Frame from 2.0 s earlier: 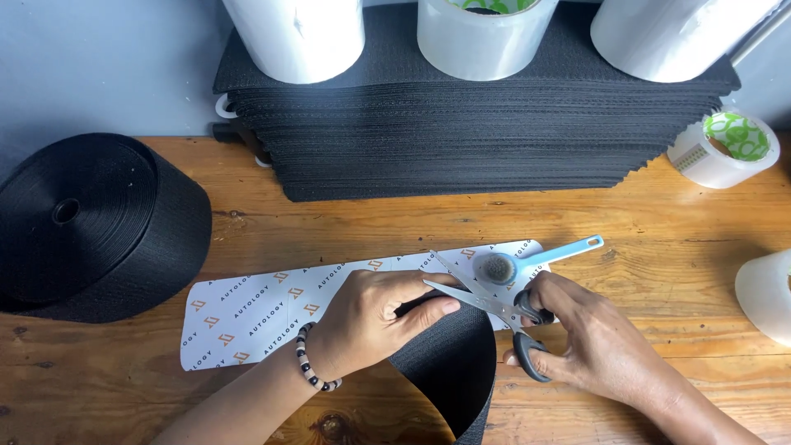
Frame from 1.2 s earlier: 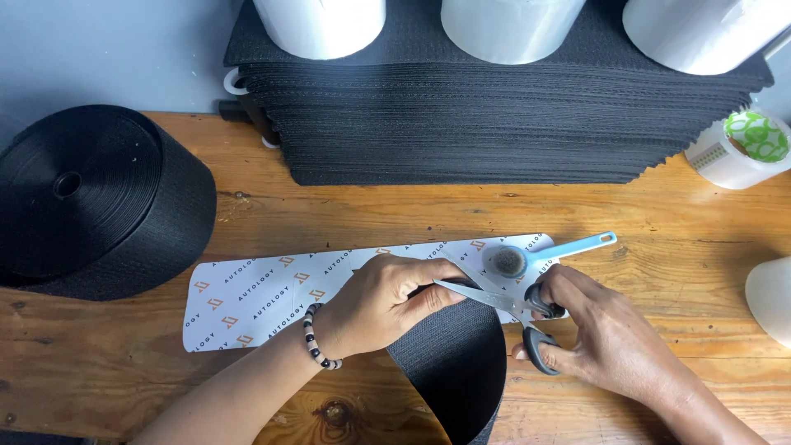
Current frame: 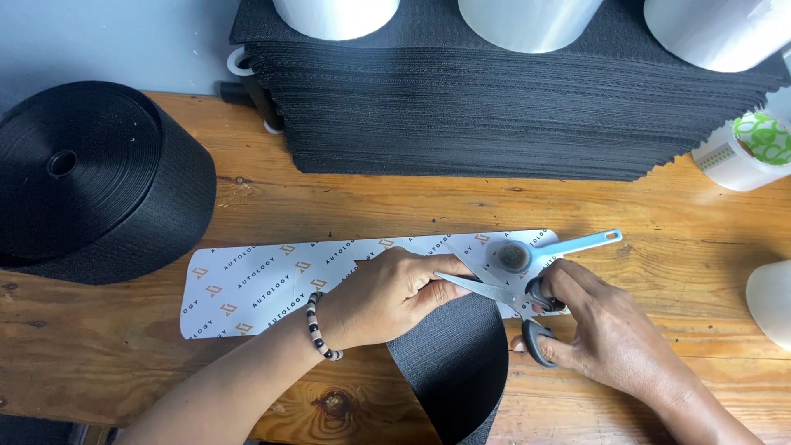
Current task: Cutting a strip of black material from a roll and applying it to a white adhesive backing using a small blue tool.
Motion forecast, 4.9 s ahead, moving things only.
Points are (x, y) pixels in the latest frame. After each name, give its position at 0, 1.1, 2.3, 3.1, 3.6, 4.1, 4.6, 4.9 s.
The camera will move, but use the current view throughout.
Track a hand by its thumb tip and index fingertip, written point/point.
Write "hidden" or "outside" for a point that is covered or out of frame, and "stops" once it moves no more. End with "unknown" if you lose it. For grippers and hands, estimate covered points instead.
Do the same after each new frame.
black fabric strip: (455, 358) (454, 358) (453, 358) (454, 359) (451, 356) (492, 362) (638, 280) (653, 274)
black-handled scissors: (513, 299) (510, 298) (511, 298) (511, 297) (537, 292) (553, 280) outside outside
left hand: (463, 288)/(484, 278) (461, 287)/(473, 281) (457, 286)/(474, 280) (461, 288)/(464, 294) (464, 281)/(483, 279) (464, 268)/(475, 282) (522, 440)/(563, 354) (448, 417)/(412, 389)
right hand: (522, 341)/(549, 310) (521, 338)/(549, 309) (522, 338)/(550, 308) (525, 333)/(550, 309) (534, 326)/(566, 311) (531, 344)/(523, 318) (727, 256)/(766, 296) outside

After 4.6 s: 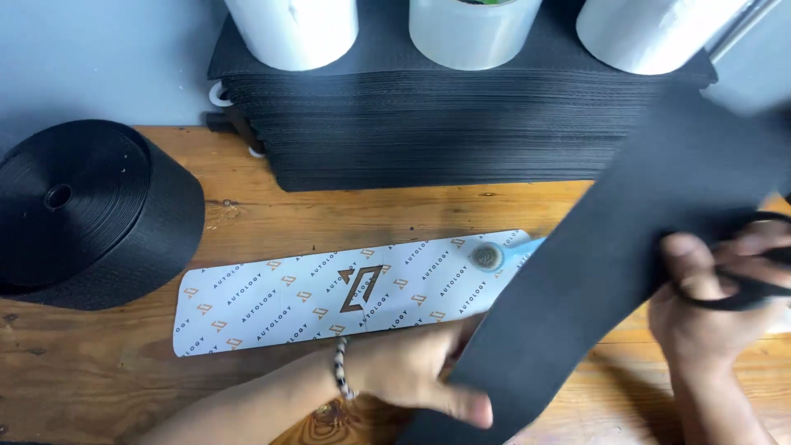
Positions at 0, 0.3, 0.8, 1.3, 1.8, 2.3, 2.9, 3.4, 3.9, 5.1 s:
black fabric strip: (593, 266) (611, 261) (449, 342) (502, 338) (98, 441) (414, 378) (539, 364) (593, 252) (552, 278) (443, 363)
black-handled scissors: (754, 284) outside (787, 232) outside (593, 334) (604, 255) (668, 263) (769, 268) (746, 312) (539, 321)
left hand: (486, 416)/(530, 340) (433, 412)/(398, 388) (162, 254)/(200, 242) (126, 232)/(98, 221) (138, 203)/(147, 227) (535, 259)/(537, 227) (492, 222)/(481, 182) outside/(560, 361) outside (437, 282)/(424, 300)
right hand: (676, 240)/(714, 273) (749, 212)/outside (691, 278)/(709, 222) (698, 264)/(688, 212) (619, 421)/(591, 393) (528, 307)/(516, 272) (625, 340)/(579, 279) (620, 246)/(674, 235) (606, 257)/(678, 251) (518, 364)/(486, 270)

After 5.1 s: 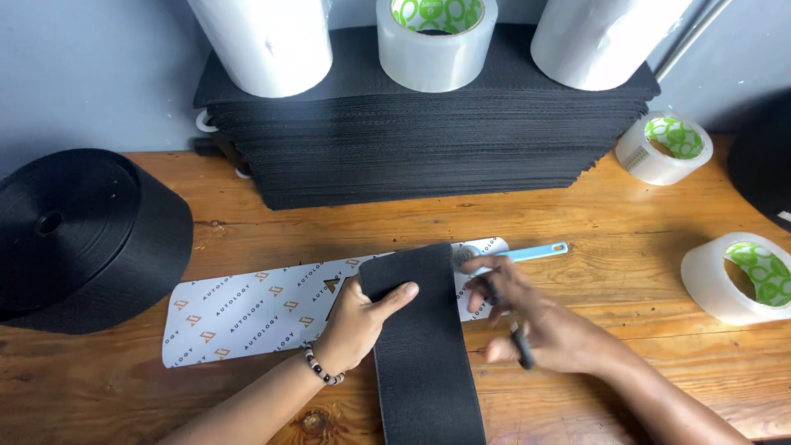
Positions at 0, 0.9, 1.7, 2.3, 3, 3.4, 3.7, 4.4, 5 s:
black fabric strip: (423, 365) (411, 345) (408, 342) (408, 340) (409, 343) (410, 343) (409, 341) (413, 347) (413, 347)
black-handled scissors: (509, 319) (511, 241) (472, 278) (465, 283) (467, 274) (467, 292) (463, 289) stops
left hand: (416, 287)/(403, 305) (405, 287)/(413, 267) (397, 287)/(403, 286) (399, 284)/(407, 257) (394, 287)/(402, 298) (391, 294)/(398, 286) (391, 288)/(401, 281) (385, 304)/(398, 284) (389, 304)/(399, 283)
right hand: (490, 359)/(461, 274) (539, 275)/(543, 262) (474, 330)/(477, 325) (472, 339)/(484, 333) (475, 317)/(485, 331) (469, 345)/(489, 332) (467, 349)/(487, 327) (463, 343)/(490, 323) (462, 343)/(491, 321)

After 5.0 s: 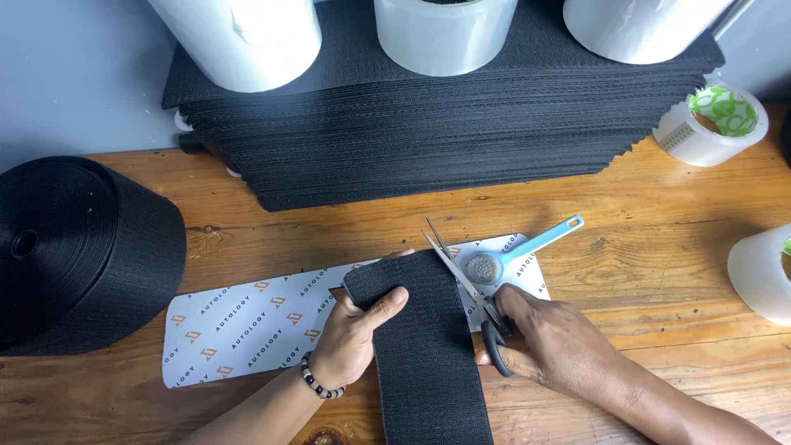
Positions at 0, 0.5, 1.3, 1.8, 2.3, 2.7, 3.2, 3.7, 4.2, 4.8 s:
black fabric strip: (426, 361) (426, 360) (415, 374) (381, 366) (355, 327) (329, 271) (377, 287) (427, 307) (398, 298) (347, 292)
black-handled scissors: (480, 300) (479, 297) (605, 216) (656, 213) stops
small blue brush: (512, 255) (512, 255) (512, 255) (512, 255) (531, 213) (494, 280) (524, 209) (596, 166) (539, 189) (533, 212)
white printed adhesive backing sheet: (315, 311) (315, 311) (315, 311) (315, 311) (315, 311) (315, 311) (317, 346) (340, 385) (337, 353) (247, 347)
left hand: (399, 312)/(409, 292) (404, 295)/(410, 300) (382, 284)/(388, 224) (325, 243)/(320, 190) (243, 203)/(211, 161) (145, 200)/(85, 181) (197, 304)/(185, 273) (260, 376)/(262, 334) (282, 359)/(263, 292) (458, 335)/(465, 264)
right hand: (480, 354)/(512, 328) (479, 351)/(512, 327) (617, 259)/(620, 232) (692, 223)/(704, 196) (563, 231)/(557, 225) (503, 341)/(519, 314) (515, 264)/(545, 245) (565, 230)/(598, 207) (513, 245)/(548, 230) (530, 261)/(547, 236)

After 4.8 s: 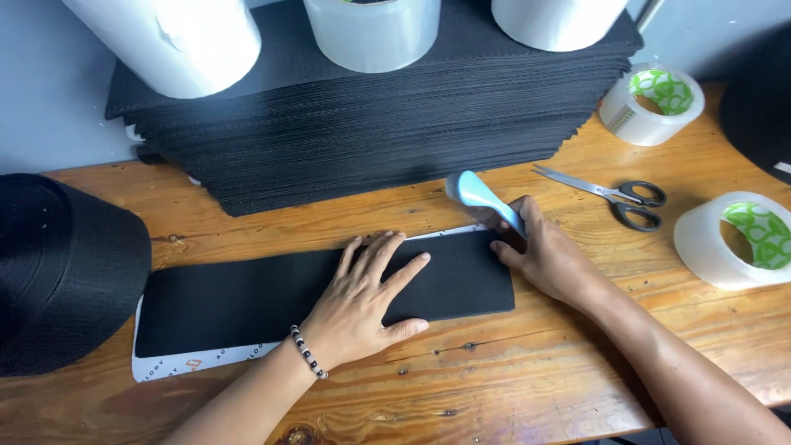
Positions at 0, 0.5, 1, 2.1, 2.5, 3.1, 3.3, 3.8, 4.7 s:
small blue brush: (488, 200) (484, 201) (477, 226) (468, 219) (470, 219) (485, 191) (488, 192) (502, 202) (495, 188)
white printed adhesive backing sheet: (216, 357) (216, 357) (216, 357) (206, 356) (220, 356) (491, 268) stops
left hand: (425, 326)/(428, 256) (424, 321)/(428, 255) (423, 320)/(430, 258) (422, 324)/(420, 261) (422, 323)/(423, 263) (429, 322)/(442, 269) (425, 323)/(439, 270) (420, 326)/(433, 270) (434, 321)/(445, 266)
right hand: (493, 247)/(507, 222) (492, 241)/(500, 224) (504, 303)/(504, 248) (489, 291)/(488, 228) (492, 286)/(490, 231) (518, 223)/(509, 220) (521, 224)/(517, 190) (582, 181)/(553, 198) (546, 163)/(530, 179)

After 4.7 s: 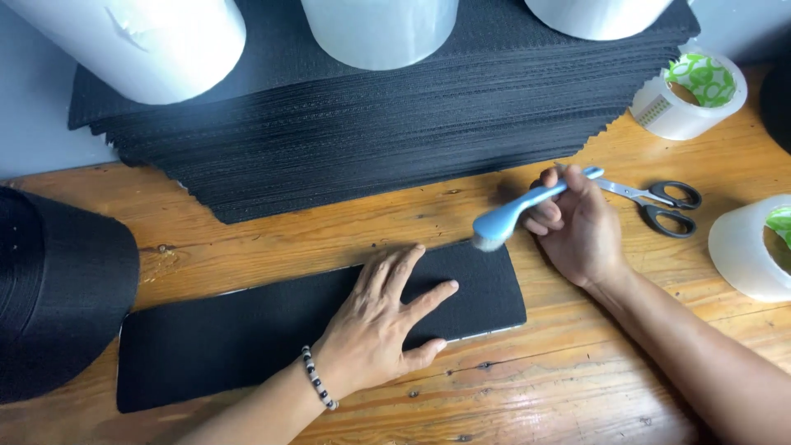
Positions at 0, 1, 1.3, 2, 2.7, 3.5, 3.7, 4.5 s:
small blue brush: (519, 208) (509, 254) (523, 291) (491, 238) (501, 309) (551, 292) (529, 234) (539, 257)
left hand: (444, 342)/(456, 282) (444, 346)/(457, 286) (446, 349)/(459, 288) (434, 349)/(435, 275) stops
right hand: (568, 168)/(550, 186) (536, 223)/(531, 239) (540, 248)/(534, 267) (531, 218)/(514, 232) (527, 274)/(519, 300) (570, 249)/(563, 276) (569, 197)/(548, 218) (566, 215)/(550, 240)

